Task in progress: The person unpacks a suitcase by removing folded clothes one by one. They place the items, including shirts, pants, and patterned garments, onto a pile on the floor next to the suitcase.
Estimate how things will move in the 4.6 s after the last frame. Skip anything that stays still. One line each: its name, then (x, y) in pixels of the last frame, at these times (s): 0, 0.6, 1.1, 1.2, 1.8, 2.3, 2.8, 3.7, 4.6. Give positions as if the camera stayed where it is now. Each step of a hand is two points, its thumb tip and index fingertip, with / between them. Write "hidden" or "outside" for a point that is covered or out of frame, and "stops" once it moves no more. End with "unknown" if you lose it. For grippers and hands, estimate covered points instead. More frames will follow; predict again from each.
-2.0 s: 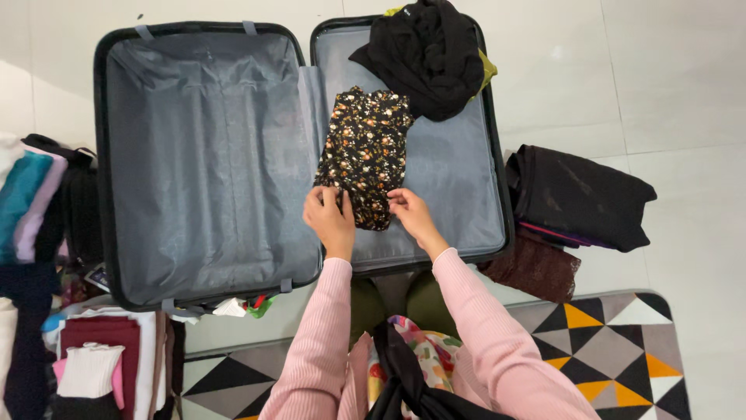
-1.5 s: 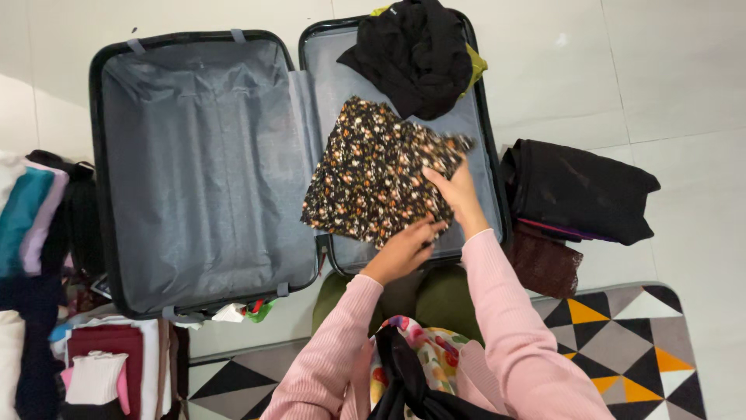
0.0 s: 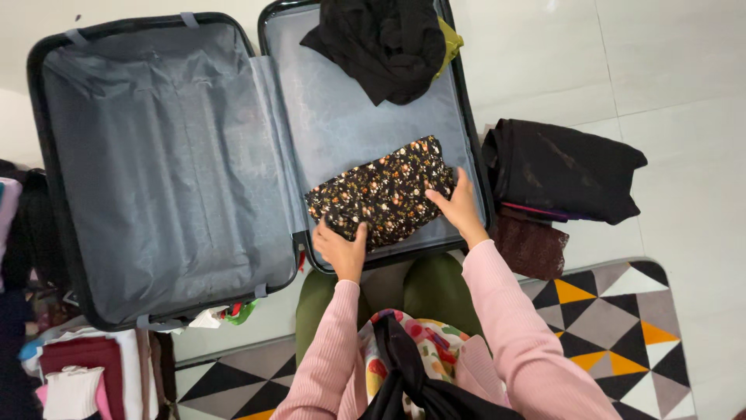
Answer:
black floral-print garment: (382, 196) (403, 210) (554, 246) (565, 253) (623, 168) (608, 167) (609, 174) (593, 173) (593, 173)
plain black garment: (380, 44) (380, 44) (380, 44) (380, 44) (380, 44) (380, 44) (380, 44) (380, 44) (397, 98)
left hand: (363, 226)/(322, 219) (359, 221)/(351, 207) (487, 239)/(484, 217) (500, 245)/(495, 223) (538, 155)/(529, 140) (530, 173)/(523, 135) (564, 198)/(584, 180) (463, 158)/(466, 141) (413, 188)/(411, 173)
right hand: (428, 193)/(458, 168) (431, 218)/(432, 209) (556, 270)/(565, 256) (565, 277)/(575, 264) (632, 192)/(657, 179) (618, 192)/(648, 175) (570, 206)/(591, 190) (515, 179)/(518, 170) (430, 158)/(424, 154)

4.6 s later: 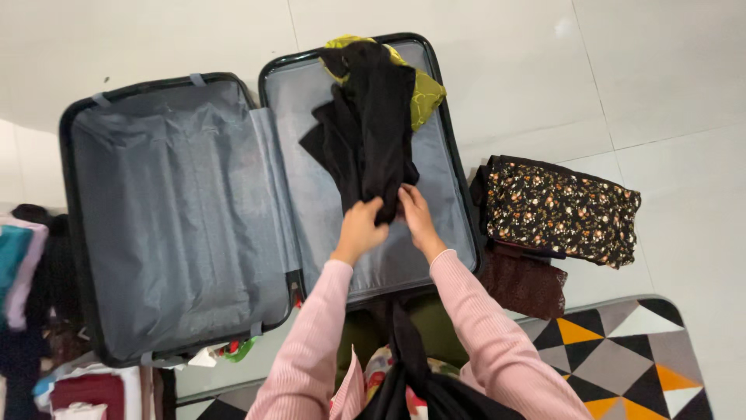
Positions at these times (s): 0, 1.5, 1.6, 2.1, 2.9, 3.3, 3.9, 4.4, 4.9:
plain black garment: (367, 134) (366, 207) (367, 205) (359, 216) (355, 222) (351, 230) (352, 220) (362, 211) (412, 268)
left hand: (383, 222)/(381, 208) (346, 250)/(329, 232) (330, 242)/(322, 230) (271, 253)/(278, 245) (379, 295)/(382, 269) (345, 291)/(356, 268) (256, 230)/(269, 224) (363, 289)/(358, 283) (451, 322)/(468, 296)
right hand: (402, 191)/(398, 186) (423, 239)/(424, 232) (430, 234)/(437, 225) (400, 244)/(408, 243) (397, 280)/(386, 271) (391, 285)/(390, 258) (449, 187)/(468, 172) (384, 271)/(377, 266) (376, 269)/(369, 266)

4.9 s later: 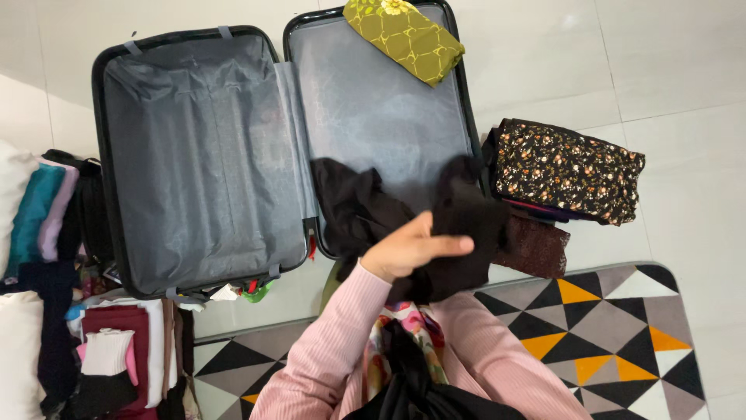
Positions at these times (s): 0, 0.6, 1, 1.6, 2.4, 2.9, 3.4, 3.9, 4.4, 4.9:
plain black garment: (425, 228) (357, 162) (366, 174) (380, 176) (390, 137) (381, 144) (387, 190) (404, 174) (392, 167) (388, 163)
left hand: (467, 246)/(484, 228) (281, 142)/(277, 119) (248, 166)/(246, 158) (341, 219)/(338, 224) (231, 113)/(231, 99) (228, 158)/(230, 152) (199, 210)/(197, 198) (301, 151)/(293, 144) (306, 115)/(301, 114) (313, 110)/(306, 97)
right hand: (388, 236)/(381, 234) (463, 180)/(458, 179) (514, 139)/(521, 123) (431, 180)/(427, 182) (577, 99)/(582, 82) (535, 132)/(532, 125) (588, 152)/(586, 145) (534, 143)/(536, 132) (506, 116)/(515, 106) (375, 165)/(373, 153)

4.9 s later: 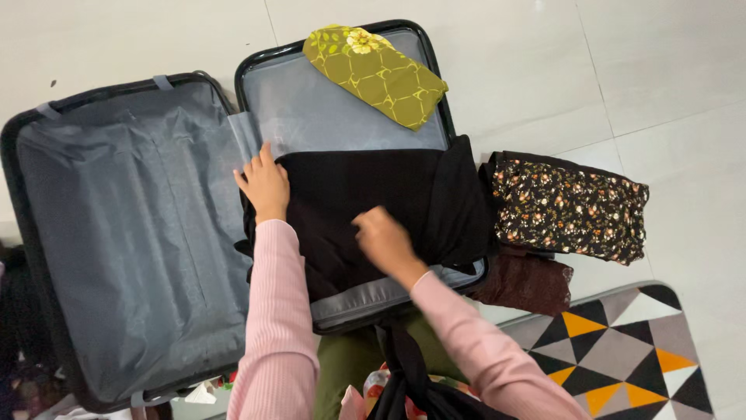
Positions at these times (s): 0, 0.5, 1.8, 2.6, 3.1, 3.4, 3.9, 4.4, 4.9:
plain black garment: (371, 212) (395, 220) (386, 237) (448, 210) (383, 203) (373, 209) (371, 228) (357, 226) (359, 221)
left hand: (279, 164)/(269, 151) (358, 180)/(356, 163) (374, 195)/(360, 196) (386, 276)/(368, 283) (301, 287)/(299, 271) (276, 296)/(283, 281) (323, 241)/(306, 226) (261, 195)/(257, 190) (314, 220)/(305, 208)
right hand: (361, 232)/(357, 219) (348, 250)/(367, 202) (426, 193)/(408, 186) (505, 118)/(491, 99) (363, 246)/(358, 239) (422, 252)/(445, 226) (472, 151)/(470, 152) (423, 166)/(404, 148) (444, 136)/(443, 129)

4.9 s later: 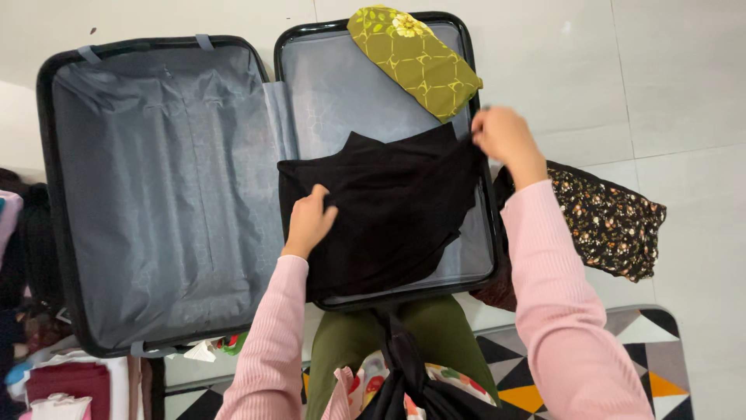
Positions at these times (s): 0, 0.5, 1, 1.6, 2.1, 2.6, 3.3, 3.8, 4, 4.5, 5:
plain black garment: (379, 212) (384, 193) (381, 190) (385, 202) (400, 234) (390, 231) (393, 240) (420, 227) (427, 190) (402, 175) (388, 213)
left hand: (333, 205)/(325, 192) (310, 255)/(292, 254) (294, 266)/(286, 261) (289, 296)/(288, 284) (290, 292)/(283, 284) (347, 247)/(343, 234) (424, 222)/(418, 206) (411, 180)/(398, 162) (399, 128)/(387, 89) (379, 212)/(363, 173) (367, 270)/(366, 247)
right hand: (478, 138)/(478, 131) (450, 226)/(461, 214) (435, 232)/(444, 221) (444, 285)/(462, 245) (485, 257)/(485, 246) (437, 218)/(450, 195) (443, 253)/(437, 245) (469, 204)/(469, 186) (482, 161)/(486, 118) (437, 220)/(429, 183) (429, 271)/(423, 237)

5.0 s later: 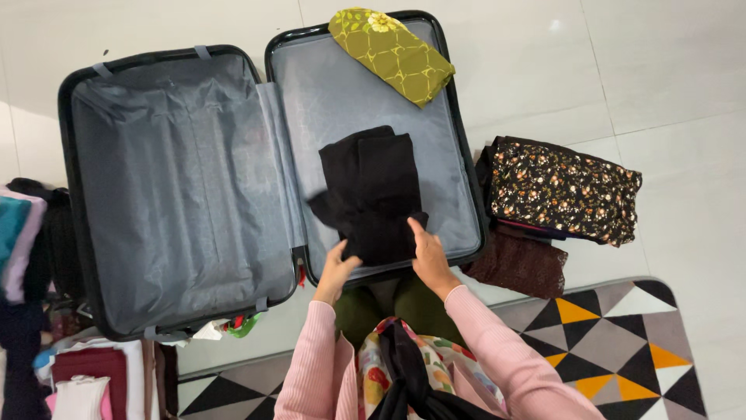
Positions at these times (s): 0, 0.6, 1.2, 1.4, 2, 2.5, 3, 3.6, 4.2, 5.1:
plain black garment: (373, 198) (375, 215) (369, 201) (365, 197) (384, 218) (514, 267) (527, 268) stops
olive green patterned cloth: (393, 55) (393, 55) (393, 55) (393, 55) (393, 55) (393, 55) (393, 55) (393, 55) (393, 55) (344, 139)
left hand: (359, 256)/(357, 236) (372, 286)/(358, 240) (334, 204)/(328, 194) (334, 195)/(313, 185) (367, 216)/(352, 205) (501, 250)/(492, 226) (506, 255)/(497, 239) (497, 233)/(502, 223) (386, 159)/(390, 151) (346, 153)/(332, 150)
right hand: (418, 254)/(409, 220) (418, 255)/(411, 239) (405, 181)/(414, 164) (398, 173)/(409, 156) (403, 218)/(419, 197) (535, 273)/(555, 263) (555, 283)/(568, 269) (539, 250)/(539, 246) (423, 127)/(443, 120) (366, 193)/(367, 177)

